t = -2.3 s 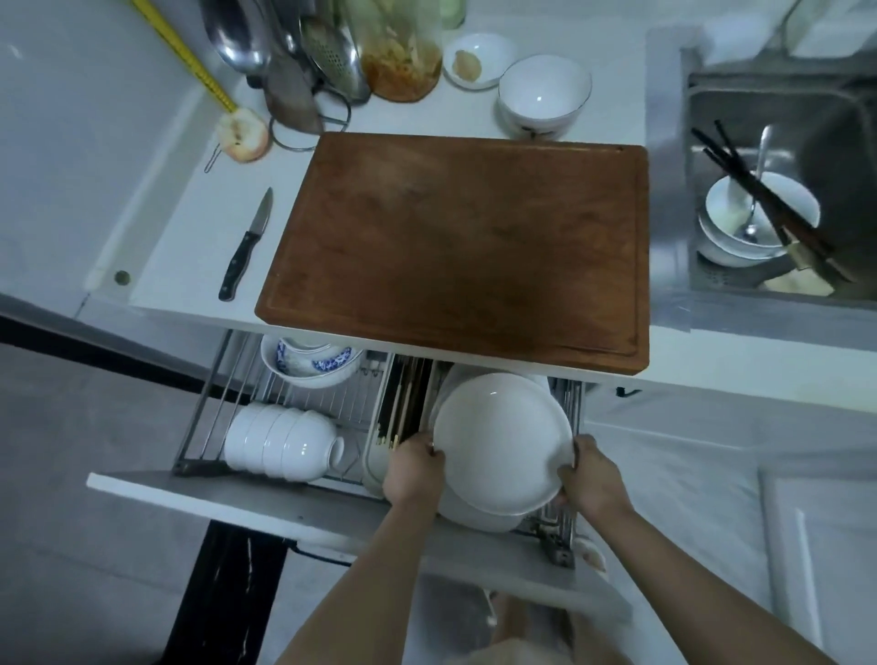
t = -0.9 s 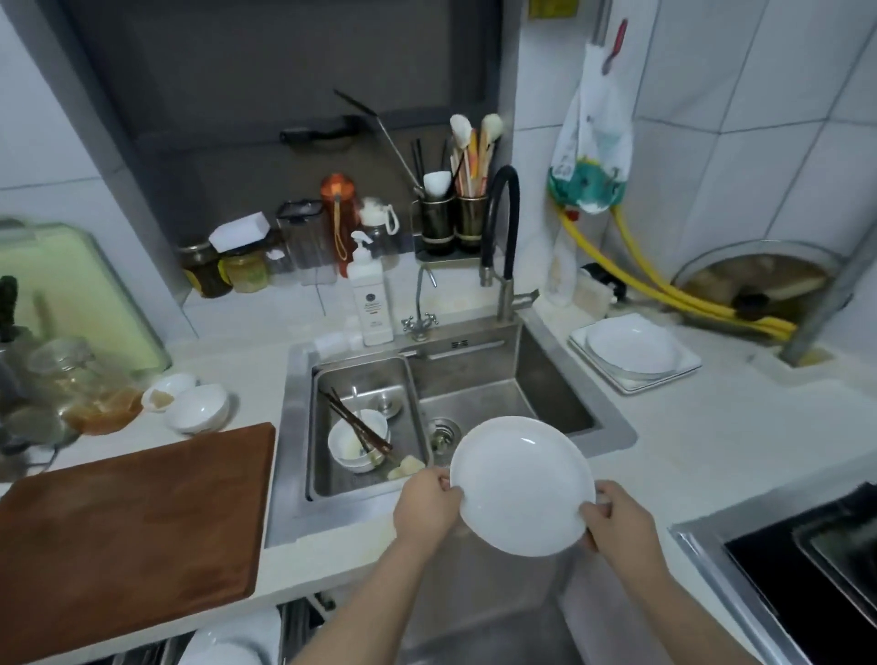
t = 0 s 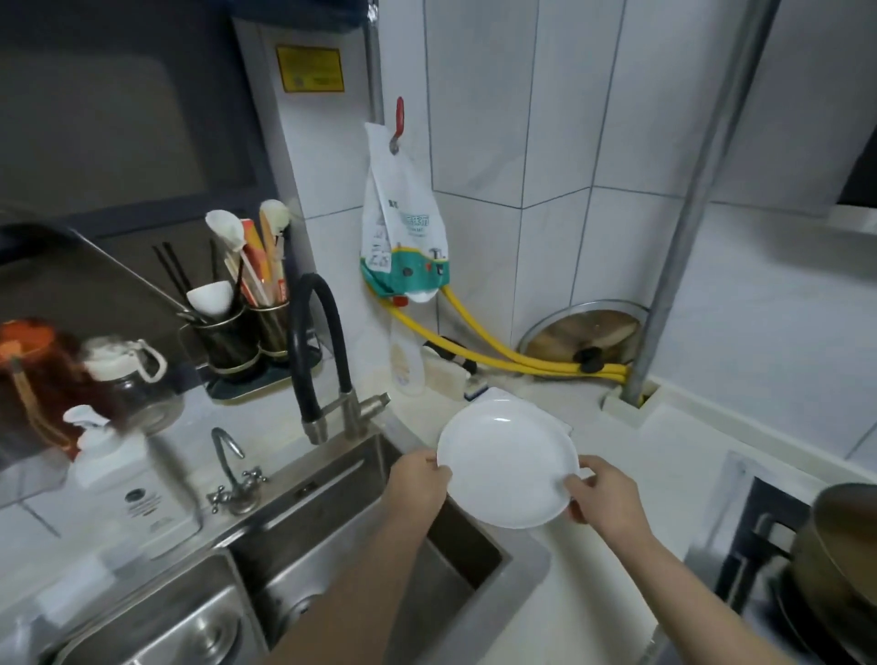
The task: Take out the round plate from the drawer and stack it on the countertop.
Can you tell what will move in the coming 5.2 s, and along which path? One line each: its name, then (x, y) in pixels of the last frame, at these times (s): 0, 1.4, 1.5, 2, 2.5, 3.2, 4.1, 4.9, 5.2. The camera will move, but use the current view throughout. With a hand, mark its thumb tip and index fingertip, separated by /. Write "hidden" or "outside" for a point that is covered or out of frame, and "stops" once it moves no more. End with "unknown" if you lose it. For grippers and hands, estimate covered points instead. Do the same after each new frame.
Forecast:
round white plate: (507, 463) (508, 427) stops
left hand: (441, 471)/(445, 474) (462, 435)/(469, 424) (461, 437)/(469, 428) (462, 466)/(461, 476) (422, 615)/(409, 639) outside unknown
right hand: (571, 485)/(563, 471) (553, 430)/(547, 428) (553, 432)/(549, 433) (546, 449)/(547, 461) (493, 592)/(496, 576) outside unknown

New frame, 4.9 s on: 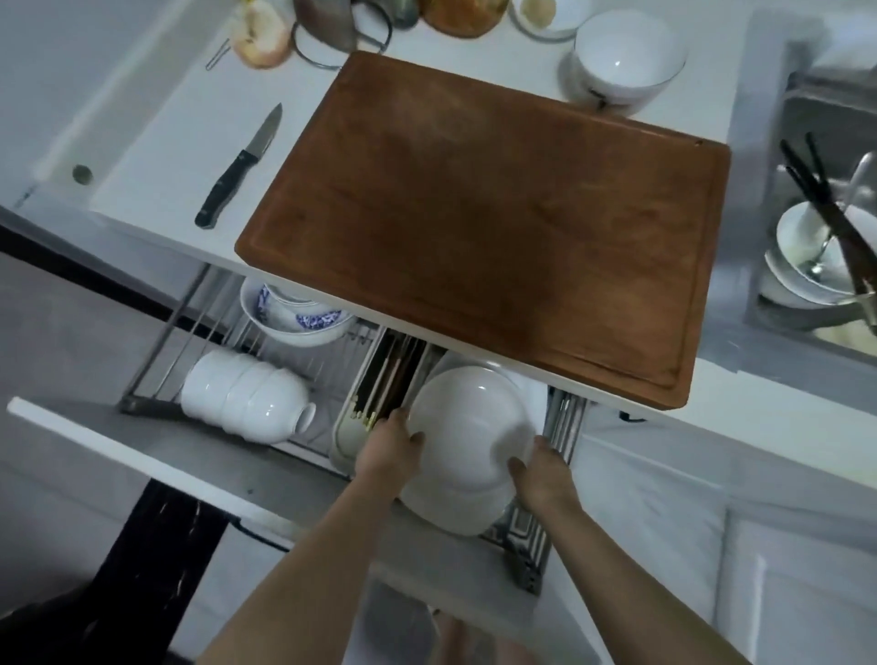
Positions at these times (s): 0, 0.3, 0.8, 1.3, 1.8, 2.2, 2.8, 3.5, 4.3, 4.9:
round white plate: (470, 426) (469, 427) (469, 428) (486, 453) (590, 540) (860, 597) outside outside outside outside
left hand: (419, 429)/(408, 410) (417, 428)/(411, 403) (405, 434)/(418, 407) (407, 457)/(422, 423) (490, 531)/(511, 479) (743, 589)/(759, 534) outside outside outside outside
right hand: (515, 457)/(532, 440) (524, 458)/(532, 440) (534, 456)/(536, 440) (571, 486)/(560, 471) (694, 597)/(684, 581) outside outside outside outside outside

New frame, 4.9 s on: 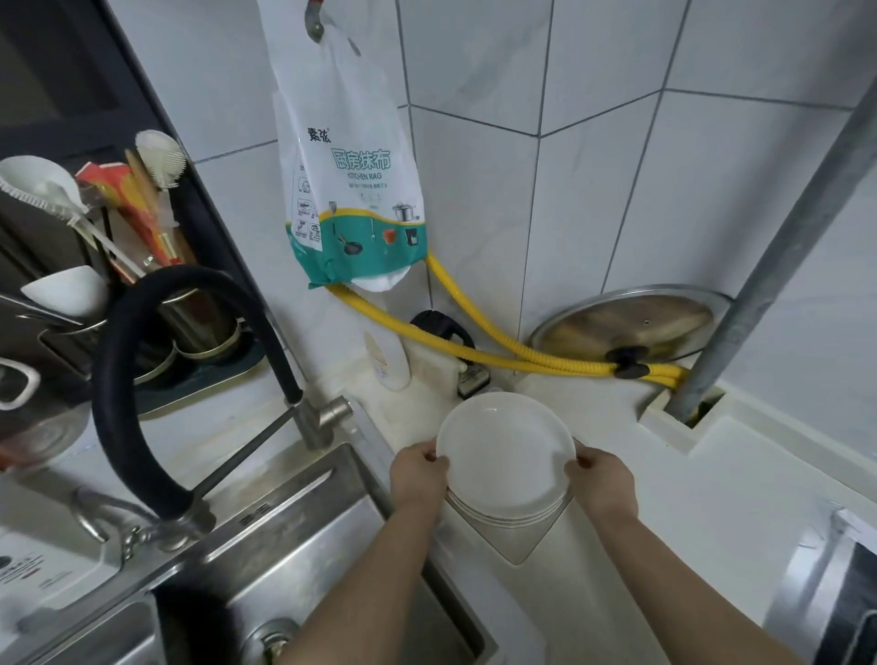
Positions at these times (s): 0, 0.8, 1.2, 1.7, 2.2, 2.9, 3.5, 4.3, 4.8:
left hand: (439, 464)/(451, 447) (440, 563)/(442, 544) outside outside outside unknown
right hand: (573, 466)/(553, 452) (546, 542)/(541, 541) outside outside outside unknown

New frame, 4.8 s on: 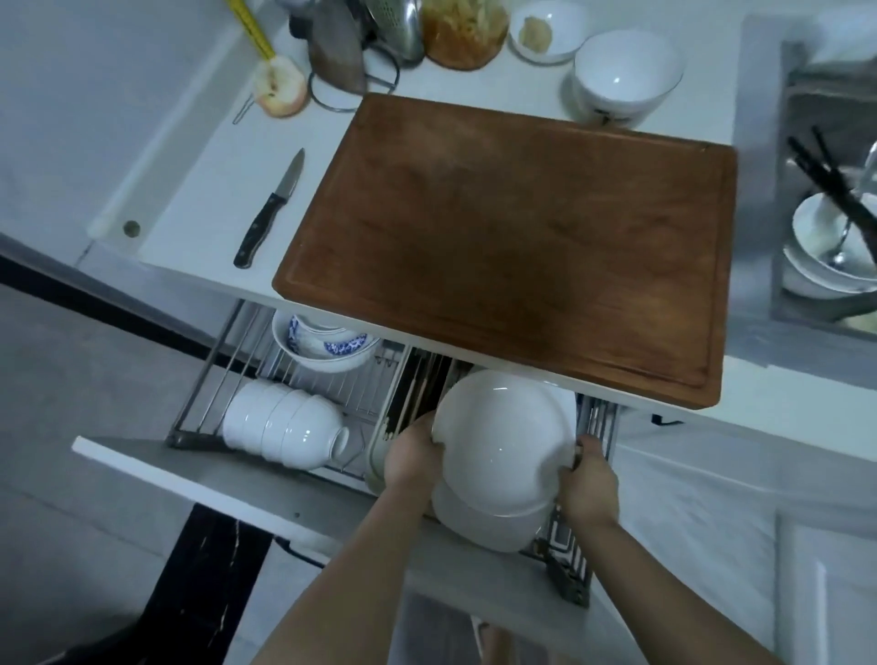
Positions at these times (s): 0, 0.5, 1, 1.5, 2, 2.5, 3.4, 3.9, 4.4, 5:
round white plate: (503, 441) (594, 503) outside outside outside outside outside stops
left hand: (438, 443)/(447, 417) (503, 500)/(511, 456) (838, 628)/(838, 573) outside outside outside outside outside outside outside
right hand: (574, 473)/(572, 444) (688, 548)/(687, 520) outside outside outside outside outside outside outside outside

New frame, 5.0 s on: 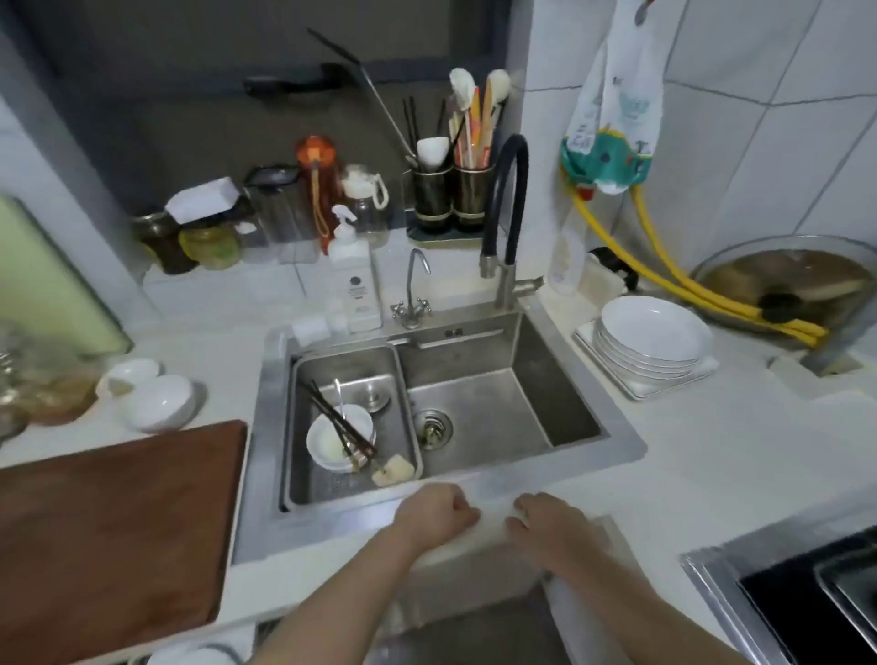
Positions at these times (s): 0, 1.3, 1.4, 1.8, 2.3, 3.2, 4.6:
round white plate: (203, 658) (203, 658) (203, 658) (203, 658) outside outside (577, 515)
left hand: (480, 508)/(464, 519) outside outside outside outside outside (491, 509)/(508, 496)
right hand: (505, 513)/(514, 503) outside outside outside outside outside (672, 560)/(660, 540)

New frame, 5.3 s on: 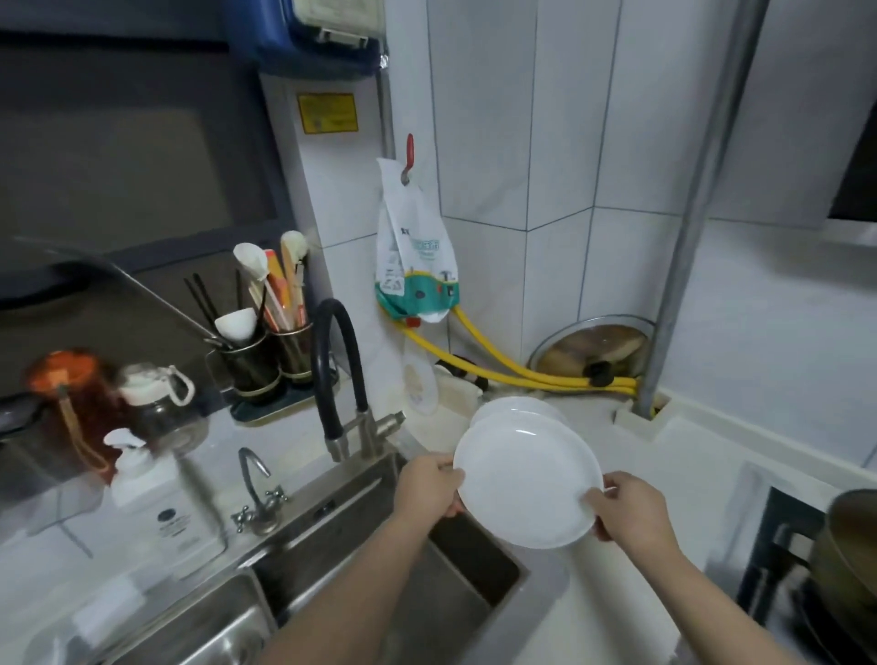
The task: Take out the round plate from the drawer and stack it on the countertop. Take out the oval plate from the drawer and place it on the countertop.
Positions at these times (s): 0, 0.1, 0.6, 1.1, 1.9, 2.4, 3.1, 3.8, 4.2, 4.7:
round white plate: (528, 480) (523, 457) (518, 419) (518, 422) (520, 425) (520, 425) (520, 425) hidden hidden hidden
left hand: (455, 472)/(464, 462) (454, 452)/(460, 445) (469, 421)/(475, 423) (471, 424)/(477, 430) (474, 442)/(468, 450) (464, 576)/(451, 581) outside outside unknown
right hand: (596, 500)/(595, 510) (588, 472)/(583, 479) (571, 426)/(572, 434) (569, 431)/(568, 433) (563, 443)/(566, 451) (517, 581)/(526, 557) outside outside unknown

